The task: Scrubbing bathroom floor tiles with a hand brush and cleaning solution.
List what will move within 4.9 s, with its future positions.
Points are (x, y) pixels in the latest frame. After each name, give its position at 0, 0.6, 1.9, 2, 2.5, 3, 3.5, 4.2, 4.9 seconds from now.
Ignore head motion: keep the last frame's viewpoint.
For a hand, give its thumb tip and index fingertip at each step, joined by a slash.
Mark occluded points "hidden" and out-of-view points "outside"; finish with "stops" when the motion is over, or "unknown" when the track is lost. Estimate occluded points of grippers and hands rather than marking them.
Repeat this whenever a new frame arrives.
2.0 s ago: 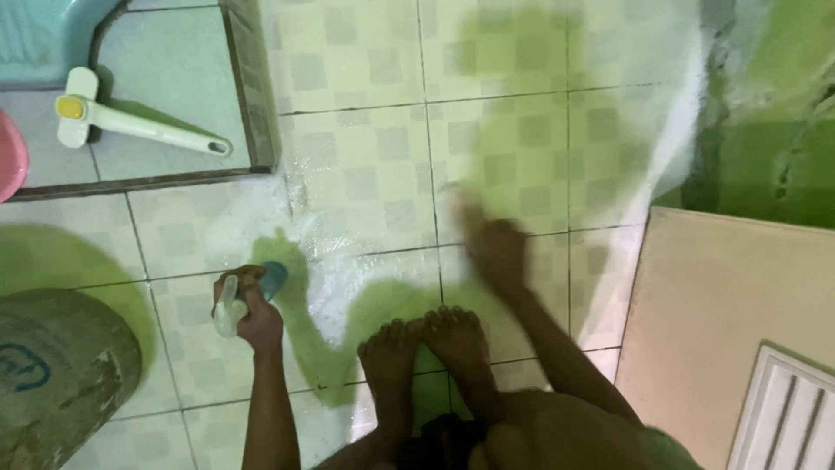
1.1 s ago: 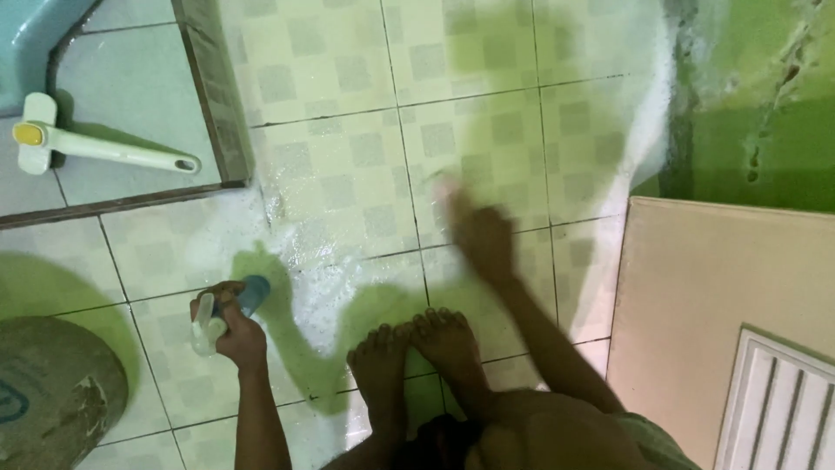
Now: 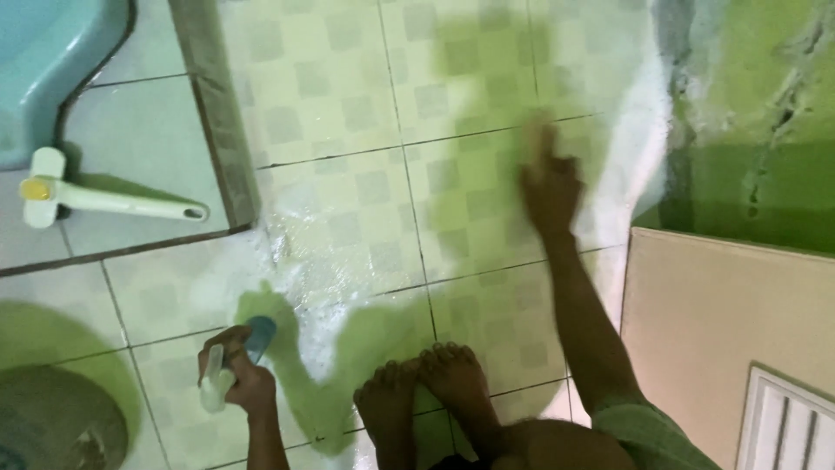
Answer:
pink hand scrub brush: (538, 144) (430, 72) (248, 87) (308, 39) (638, 115) (641, 57) (304, 33) (621, 29) (444, 196)
right hand: (524, 167)/(551, 126) (430, 98)/(443, 73) (274, 113)/(247, 64) (323, 72)/(309, 16) (611, 127)/(662, 104) (626, 76)/(665, 43) (323, 68)/(316, 20) (604, 35)/(647, 11) unknown

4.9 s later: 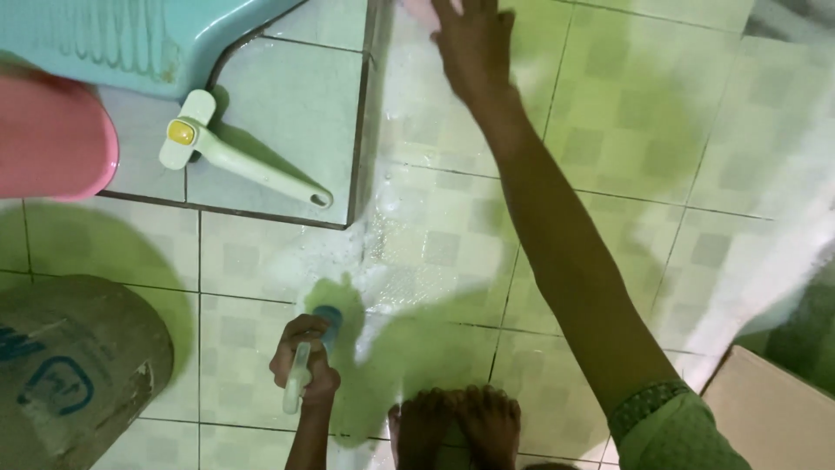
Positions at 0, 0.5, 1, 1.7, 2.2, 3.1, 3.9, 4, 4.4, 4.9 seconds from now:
pink hand scrub brush: (581, 257) (387, 349) (650, 140) (739, 229) (411, 229) (431, 273) (587, 286) (467, 296) (579, 324) (607, 313)
blue spray bottle with white trigger: (311, 354) (310, 357) (308, 370) (308, 364) stops

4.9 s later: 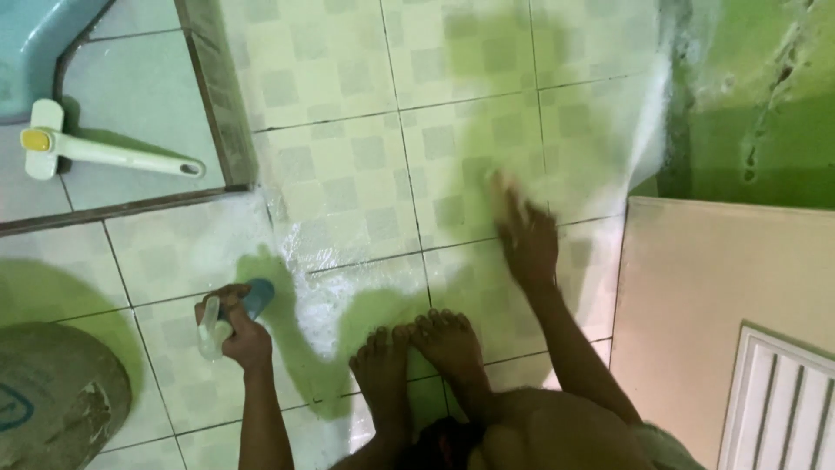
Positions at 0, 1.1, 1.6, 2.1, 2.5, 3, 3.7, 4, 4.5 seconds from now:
pink hand scrub brush: (505, 200) (633, 120) outside (269, 8) outside outside (230, 4) (276, 178) (491, 42)
blue spray bottle with white trigger: (232, 316) (236, 309) (239, 304) (232, 302) (236, 303) (236, 295) (232, 311) (233, 307) (236, 314)
right hand: (502, 220)/(515, 190) (613, 144)/(655, 115) outside (309, 32)/outside outside outside (269, 34)/outside (310, 179)/(273, 163) (476, 69)/(497, 22)

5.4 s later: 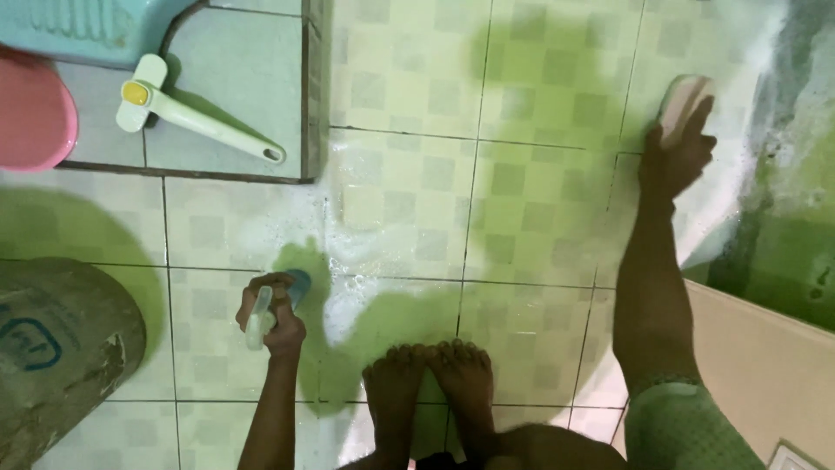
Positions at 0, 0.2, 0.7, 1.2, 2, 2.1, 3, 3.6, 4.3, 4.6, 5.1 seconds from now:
pink hand scrub brush: (681, 107) (555, 109) (412, 301) (498, 109) (549, 158) (468, 156) (560, 122) (559, 176) (355, 82) (358, 205) (354, 208)
right hand: (656, 113)/(710, 99) (533, 130)/(567, 113) (426, 306)/(415, 291) (487, 138)/(510, 90) (525, 181)/(560, 147) (459, 186)/(475, 146) (533, 145)/(574, 114) (529, 202)/(550, 167) (380, 107)/(364, 61) (380, 205)/(351, 201) (347, 144)/(321, 118)

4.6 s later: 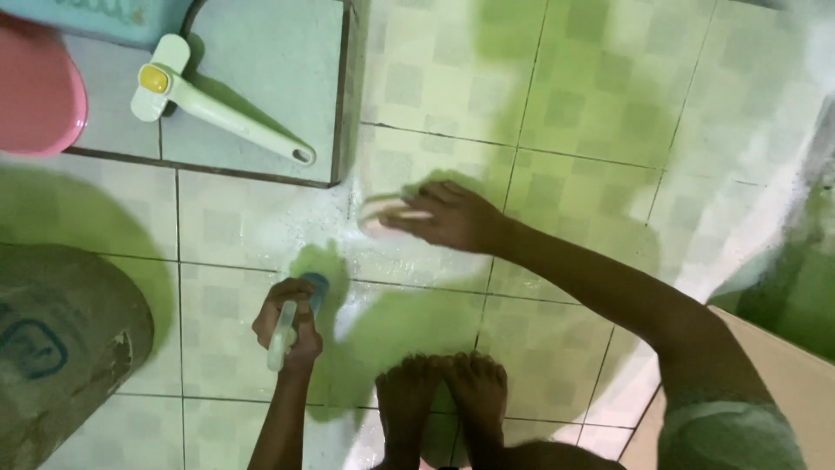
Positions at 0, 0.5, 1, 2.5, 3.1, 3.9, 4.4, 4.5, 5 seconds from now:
pink hand scrub brush: (389, 217) (384, 221) (380, 226) outside (791, 100) (497, 69) (765, 180) (681, 144) (464, 149)
left hand: (300, 297)/(307, 297) (291, 297)/(305, 295) (296, 296)/(307, 301) (298, 305)/(303, 305) (296, 307)/(301, 304) (296, 309)/(303, 305) (295, 309)/(299, 307) (294, 311)/(299, 310) (294, 306)/(302, 315)
right hand: (411, 218)/(382, 213) (380, 149)/(356, 120) (392, 225)/(376, 212) (436, 10)/outside (761, 97)/(827, 87) (498, 97)/(517, 47) (732, 174)/(797, 170) (652, 151)/(703, 137) (463, 174)/(475, 130)

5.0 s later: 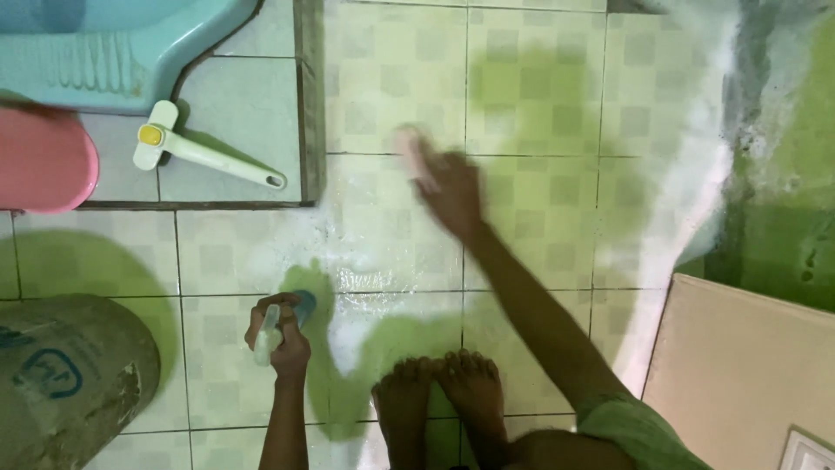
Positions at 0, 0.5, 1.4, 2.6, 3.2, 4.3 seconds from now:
pink hand scrub brush: (417, 157) (626, 146) (701, 175) (594, 203) (561, 254) (492, 180)
right hand: (421, 179)/(422, 139) (598, 147)/(641, 127) (663, 183)/(720, 164) (567, 211)/(602, 189) (546, 280)/(564, 276) (514, 187)/(492, 165)

